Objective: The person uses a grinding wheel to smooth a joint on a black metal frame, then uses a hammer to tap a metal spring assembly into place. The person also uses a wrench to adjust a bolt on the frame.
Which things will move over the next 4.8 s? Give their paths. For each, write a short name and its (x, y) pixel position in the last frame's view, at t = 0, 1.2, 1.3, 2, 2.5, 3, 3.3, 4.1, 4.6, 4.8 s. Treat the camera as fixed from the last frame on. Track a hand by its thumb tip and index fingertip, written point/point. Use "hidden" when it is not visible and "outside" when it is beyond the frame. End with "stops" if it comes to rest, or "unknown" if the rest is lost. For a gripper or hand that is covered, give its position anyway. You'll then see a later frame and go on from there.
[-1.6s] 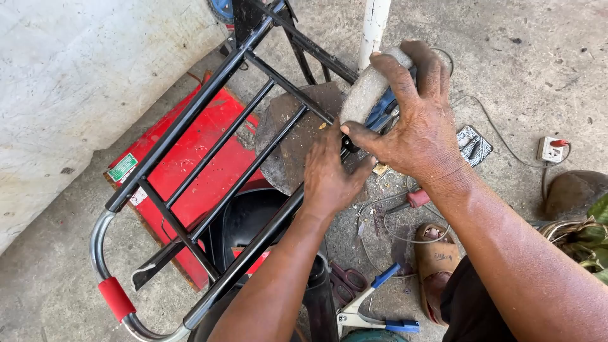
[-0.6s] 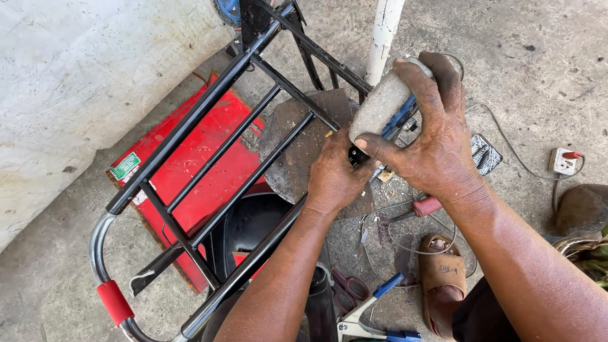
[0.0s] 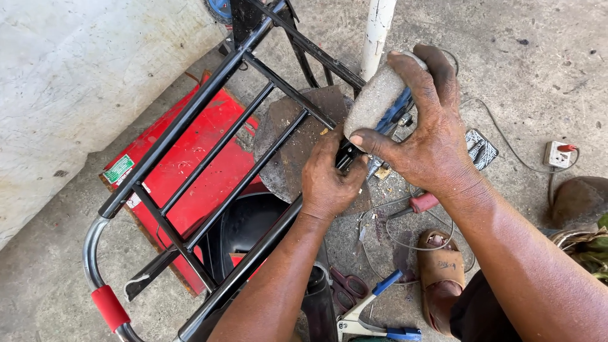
left hand: (361, 159)/(345, 123) (365, 156)/(353, 125) (367, 152)/(352, 123) (363, 148)/(351, 126) (340, 147)/(341, 118) (337, 147)/(345, 123) (337, 147)/(346, 123) (334, 146)/(345, 122) stops
right hand: (354, 139)/(392, 60) (432, 120)/(421, 128) (418, 114)/(406, 131) (399, 106)/(390, 130) (403, 102)/(390, 127) (434, 92)/(448, 71) (386, 126)/(403, 70) (390, 130)/(398, 75) (442, 107)/(443, 98) (426, 119)/(428, 103)

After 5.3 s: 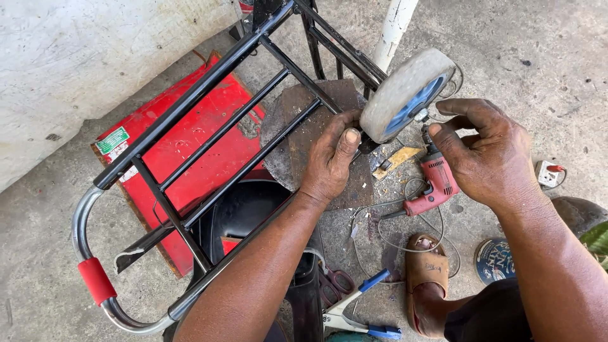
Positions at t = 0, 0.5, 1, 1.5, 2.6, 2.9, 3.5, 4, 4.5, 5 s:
black metal trolley frame: (241, 149) (241, 149) (242, 148) (241, 149) (242, 149) (245, 148) (248, 146) (254, 144) (260, 142) (259, 142)
left hand: (352, 134)/(362, 115) (353, 133)/(361, 113) (366, 138)/(365, 106) (375, 143)/(368, 110) (380, 149)/(364, 108) (380, 149)/(362, 107) (378, 147)/(362, 108) stops
right hand: (436, 128)/(439, 111) (419, 138)/(427, 113) (417, 141)/(427, 111) (416, 139)/(428, 113) (434, 111)/(427, 125) (433, 112)/(429, 127) (432, 100)/(408, 126) (412, 110)/(417, 119) (408, 116)/(428, 110) (411, 110)/(425, 110)

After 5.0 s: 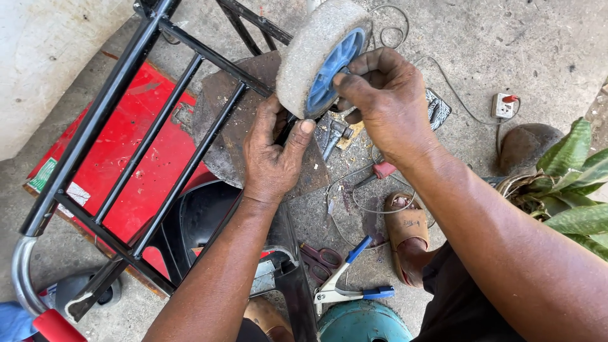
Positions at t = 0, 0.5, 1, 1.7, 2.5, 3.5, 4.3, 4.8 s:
left hand: (308, 124)/(287, 92) (237, 110)/(265, 82) (255, 111)/(276, 87) (261, 111)/(279, 90) (260, 109)/(281, 89) (263, 110)/(284, 91) (302, 115)/(297, 107) (299, 119)/(293, 116)
right hand: (334, 78)/(349, 75) (359, 48)/outside (305, 120)/(283, 89) outside/(452, 9) (468, 59)/(487, 26) (382, 106)/(387, 77) (385, 107)/(389, 83) (388, 94)/(394, 69)

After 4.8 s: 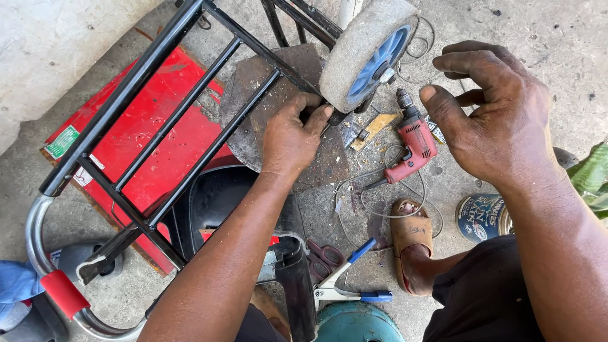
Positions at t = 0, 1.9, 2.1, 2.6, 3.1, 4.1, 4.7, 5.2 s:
black metal trolley frame: (198, 133) (187, 126) (189, 128) (192, 135) (201, 131) (199, 131) (193, 131) (193, 136)
grey wheel with blue hub: (371, 56) hidden (437, 64) (369, 49) (365, 53) (371, 56) stops
left hand: (329, 109)/(322, 106) (318, 136)/(288, 69) (326, 135)/(299, 71) (336, 123)/(317, 77) (339, 125)/(323, 91) stops

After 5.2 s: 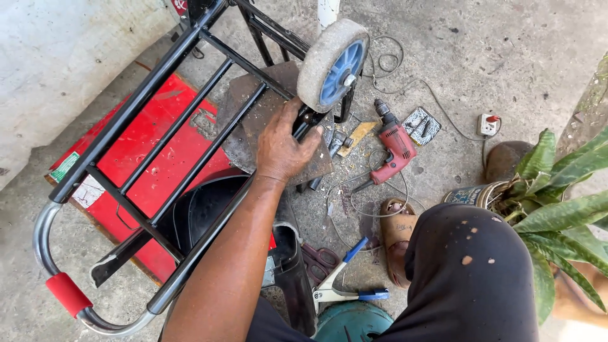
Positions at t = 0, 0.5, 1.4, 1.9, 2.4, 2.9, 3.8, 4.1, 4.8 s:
black metal trolley frame: (192, 141) (191, 141) (200, 129) (210, 123) (213, 122) (215, 118) (206, 128) (211, 125) (211, 124)
silver axle bolt: (350, 81) (350, 81) (350, 81) (349, 81) (352, 79) (356, 99) (349, 82) (349, 82) (351, 76)
green-handled locking pliers: hidden hidden (339, 160) (336, 148) (340, 144) (369, 107) (383, 135) (354, 146) (333, 148)
left hand: (317, 127)/(300, 96) (317, 129)/(301, 101) (316, 125)/(301, 103) (312, 128)/(303, 104) (316, 125)/(303, 105) (319, 128)/(306, 112) (319, 125)/(300, 108) stops

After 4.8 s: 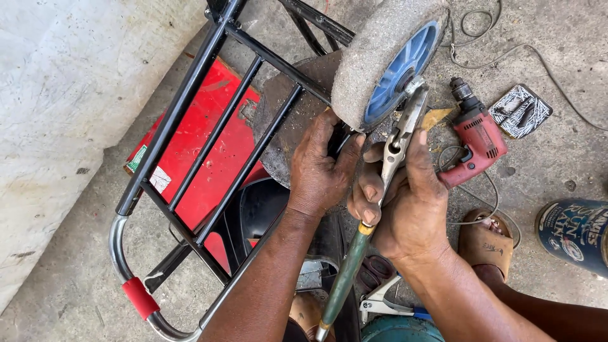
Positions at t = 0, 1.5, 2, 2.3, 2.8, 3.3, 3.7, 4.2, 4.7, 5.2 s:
silver axle bolt: (415, 85) hidden (422, 83) (422, 81) (424, 88) (425, 83) (422, 84) (423, 84) (441, 77) (427, 82)
green-handled locking pliers: (382, 190) hidden (421, 188) (387, 179) (456, 89) (510, 111) (407, 174) (391, 172) (524, 65) (473, 172)
left hand: (357, 138)/(343, 119) (359, 140)/(346, 112) (361, 137)/(347, 111) (362, 134)/(348, 108) stops

